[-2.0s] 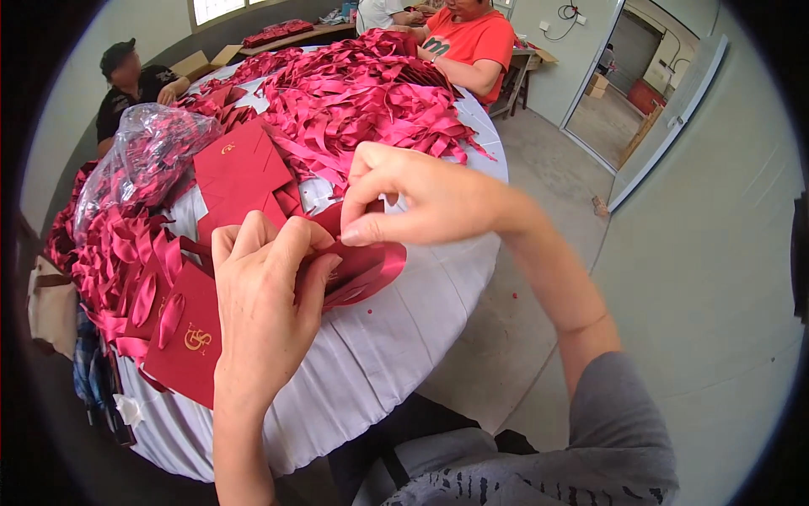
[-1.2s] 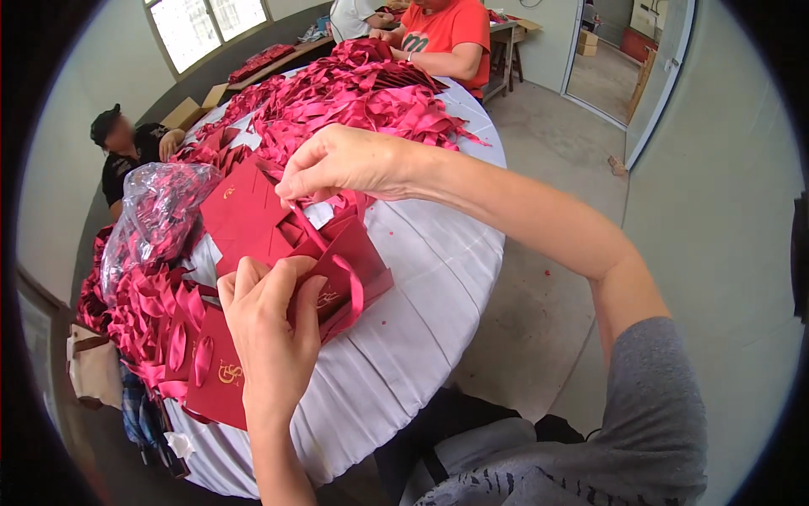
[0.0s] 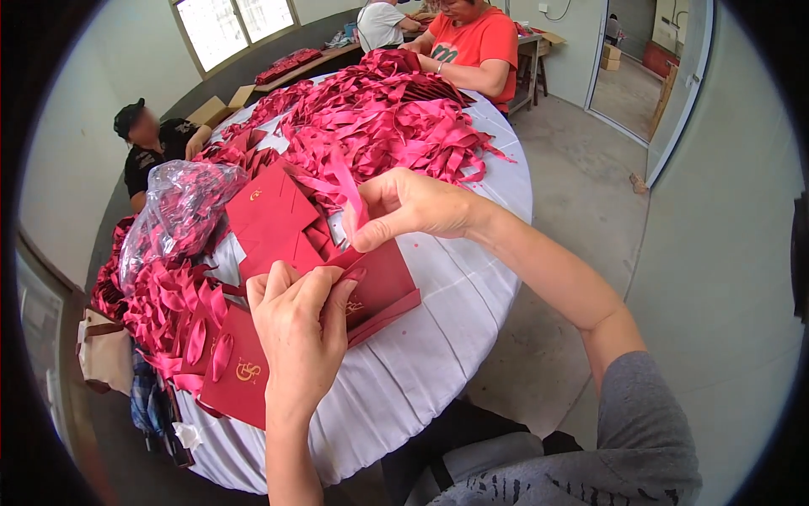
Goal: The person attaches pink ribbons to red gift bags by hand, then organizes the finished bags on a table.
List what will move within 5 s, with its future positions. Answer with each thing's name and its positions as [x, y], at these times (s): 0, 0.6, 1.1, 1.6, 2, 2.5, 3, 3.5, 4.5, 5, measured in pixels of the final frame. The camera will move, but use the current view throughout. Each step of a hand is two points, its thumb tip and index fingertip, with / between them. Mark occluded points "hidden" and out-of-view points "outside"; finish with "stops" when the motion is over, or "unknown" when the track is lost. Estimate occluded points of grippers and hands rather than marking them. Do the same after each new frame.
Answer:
red gift bag with gold logo: [375, 291] [368, 294] [360, 295] [364, 318] [367, 322] [360, 264] [361, 317] [353, 316] [350, 334] [320, 303]
pink satin ribbon: [355, 213] [344, 228] [342, 256] [334, 281] [338, 282] [347, 215] [284, 253] [284, 267] [345, 298] [285, 237]
left hand: [347, 284]/[338, 281] [344, 279]/[333, 279] [246, 277]/[263, 292] [287, 260]/[294, 277] [280, 263]/[280, 283] [390, 297]/[310, 233] [305, 292]/[308, 281] [307, 312]/[295, 280] [312, 364]/[303, 360] [263, 324]/[260, 320]
right hand: [355, 249]/[349, 238] [340, 253]/[338, 246] [340, 204]/[342, 209] [333, 246]/[344, 245] [340, 236]/[353, 246] [343, 183]/[347, 197] [314, 228]/[321, 226] [327, 276]/[325, 267] [388, 238]/[370, 230] [382, 193]/[387, 188]

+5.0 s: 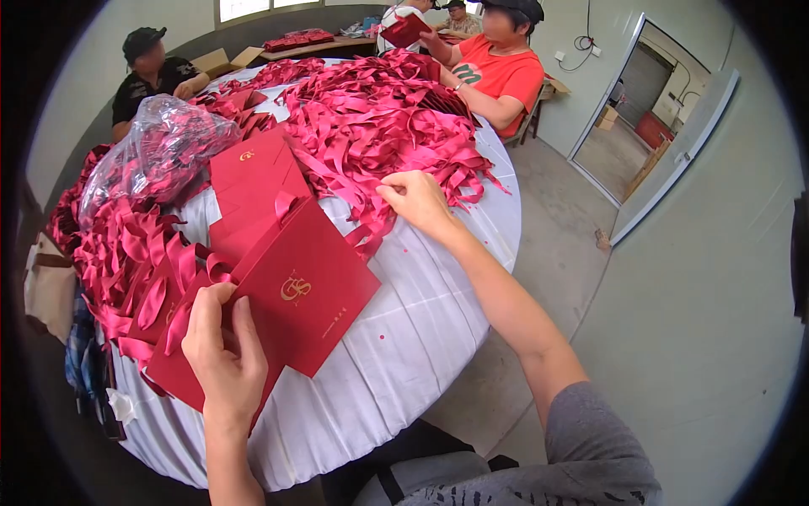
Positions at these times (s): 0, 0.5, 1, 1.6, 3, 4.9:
red gift bag with gold logo: [307, 288] [300, 286] [300, 287] [291, 282] [310, 290] [292, 318]
pink satin ribbon: [286, 206] [271, 206] [272, 205] [257, 203] hidden [229, 270]
pink satin ribbon: [379, 215] [400, 185] [412, 216] [391, 266] [305, 288] [312, 302]
left hand: [237, 298]/[236, 293] [231, 293]/[228, 287] [233, 289]/[232, 288] [227, 284]/[225, 283] [244, 286]/[259, 276] [268, 315]/[266, 286]
right hand: [378, 190]/[383, 186] [404, 169]/[396, 170] [418, 191]/[390, 168] [407, 263]/[397, 254] [285, 290]/[285, 282] [272, 292]/[279, 258]

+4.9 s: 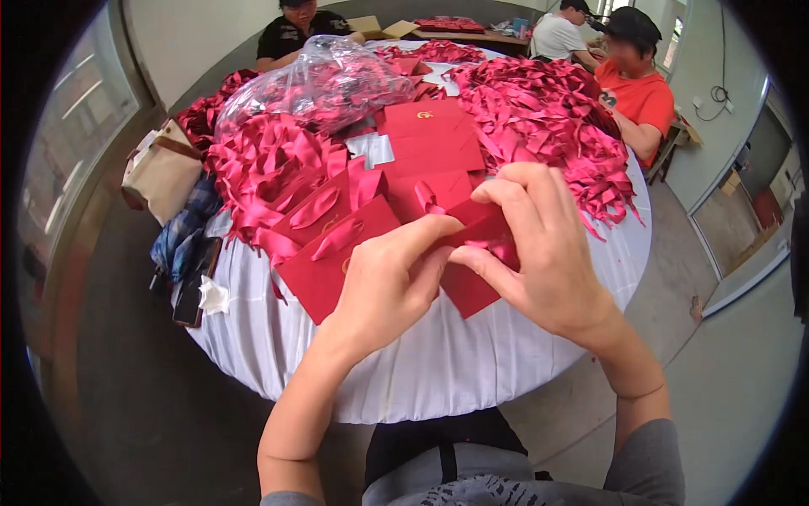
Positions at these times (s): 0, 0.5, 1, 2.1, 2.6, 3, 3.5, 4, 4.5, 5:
red gift bag with gold logo: [474, 259] [515, 282] [516, 292] [529, 265] [495, 256] [529, 234] [505, 254] [509, 254] stops
pink satin ribbon: [427, 199] [474, 207] [460, 209] [530, 215] [535, 171] [539, 160] [545, 187] [545, 186] [537, 187] [530, 184]
pink satin ribbon: [499, 250] [524, 295] [524, 298] [485, 209] [485, 280] [493, 293] [501, 275] [530, 262] [555, 255] [581, 253]
left hand: [443, 252]/[452, 226] [490, 285]/[479, 240] [484, 287]/[484, 258] [487, 292]/[506, 260] [455, 261]/[461, 233] [451, 265]/[464, 202] [444, 254]/[473, 228] [476, 237]/[474, 225] [471, 235]/[476, 216] [463, 230]/[473, 212]
right hand: [470, 229]/[493, 201] [496, 253]/[502, 266] [484, 228]/[479, 235] [472, 122]/[470, 146] [519, 229]/[522, 226] [499, 270]/[481, 301] [533, 301]/[541, 284] [603, 285]/[605, 277] [613, 262]/[630, 247] [630, 263]/[624, 245]

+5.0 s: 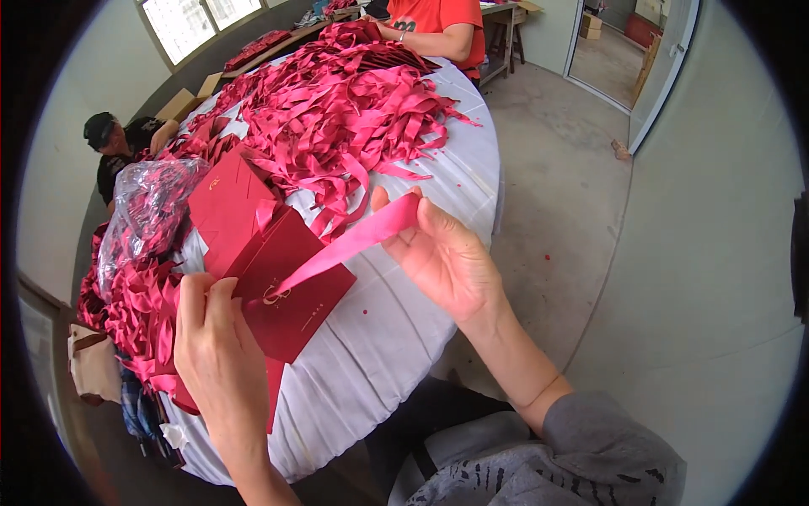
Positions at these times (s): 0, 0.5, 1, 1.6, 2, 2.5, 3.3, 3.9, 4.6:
red gift bag with gold logo: [291, 288] [288, 286] [295, 302] [292, 308] [296, 305] stops
pink satin ribbon: [354, 240] [323, 304] [323, 314] [327, 320] [338, 328] [334, 327] [320, 325] [322, 286] [283, 219]
left hand: [229, 306]/[227, 285] [246, 260]/[247, 242] [262, 262]/[263, 251] [266, 275]/[265, 260] [273, 284]/[272, 265] unknown
right hand: [427, 206]/[407, 191] [433, 228]/[402, 193] [311, 263]/[309, 267] [299, 275]/[309, 277] [299, 279]/[313, 286] [291, 279]/[307, 297] [296, 277]/[300, 238] [314, 266]/[303, 252] [246, 154]/[251, 164]

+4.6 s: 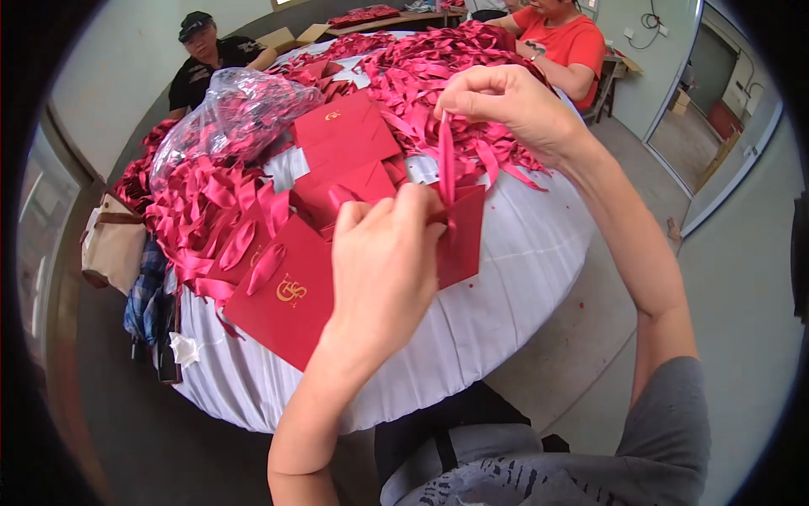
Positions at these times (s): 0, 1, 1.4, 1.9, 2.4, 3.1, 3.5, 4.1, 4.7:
red gift bag with gold logo: [442, 247] [451, 244] [457, 244] [450, 241] [449, 244] [452, 240] [448, 240] [434, 250] [459, 289]
pink satin ribbon: [447, 171] [487, 172] [474, 180] [450, 161] [448, 146] [451, 140] [445, 148] [430, 215] [440, 244]
left hand: [428, 227]/[432, 212] [433, 224]/[432, 215] [435, 225]/[436, 213] [437, 226]/[437, 196] [440, 230]/[443, 190] [427, 236]/[438, 165] [421, 229]/[422, 155] [330, 203]/[330, 157] [402, 242]/[417, 245]
right hand: [442, 98]/[434, 109] [484, 163]/[475, 170] [480, 163]/[463, 178] [440, 128]/[429, 150] [439, 119]/[422, 119] [455, 100]/[443, 95] [450, 90]/[431, 81] [457, 149]/[443, 161] [449, 190]/[467, 195]

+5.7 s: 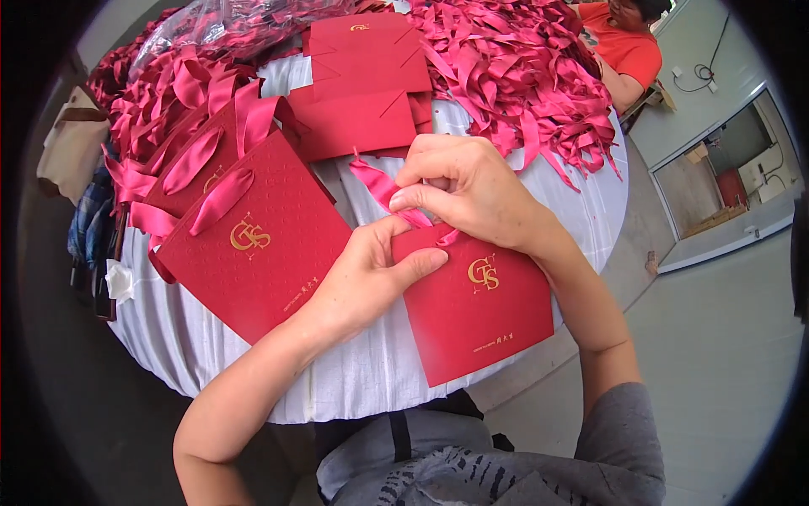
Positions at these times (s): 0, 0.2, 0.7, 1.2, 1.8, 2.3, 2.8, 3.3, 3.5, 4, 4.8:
red gift bag with gold logo: [478, 301] [481, 299] [478, 333] [260, 253] [279, 273] [228, 216] [241, 235] [256, 220] [233, 231] [245, 248] [245, 248]
pink satin ribbon: [442, 235] [477, 236] [489, 268] [243, 176] [247, 215] [201, 162] hidden hidden hidden [200, 203] [200, 203]
left hand: [443, 250]/[451, 239] [447, 244]/[459, 215] [460, 274]/[481, 230] [105, 236]/[105, 196] [279, 304]/[198, 266] [223, 243]/[158, 212] [194, 251]/[126, 215] [197, 151]/[182, 117] [166, 163]/[158, 127] [292, 355]/[265, 309] [261, 367]/[228, 332]
right hand: [405, 191]/[408, 184] [548, 109]/[530, 128] [544, 191]/[513, 210] [280, 108]/[289, 100] [311, 222]/[316, 170] [258, 161]/[270, 134] [280, 223]/[308, 136] [282, 259]/[312, 154] [272, 260]/[304, 159] [299, 228]/[326, 157] [401, 159]/[428, 140]

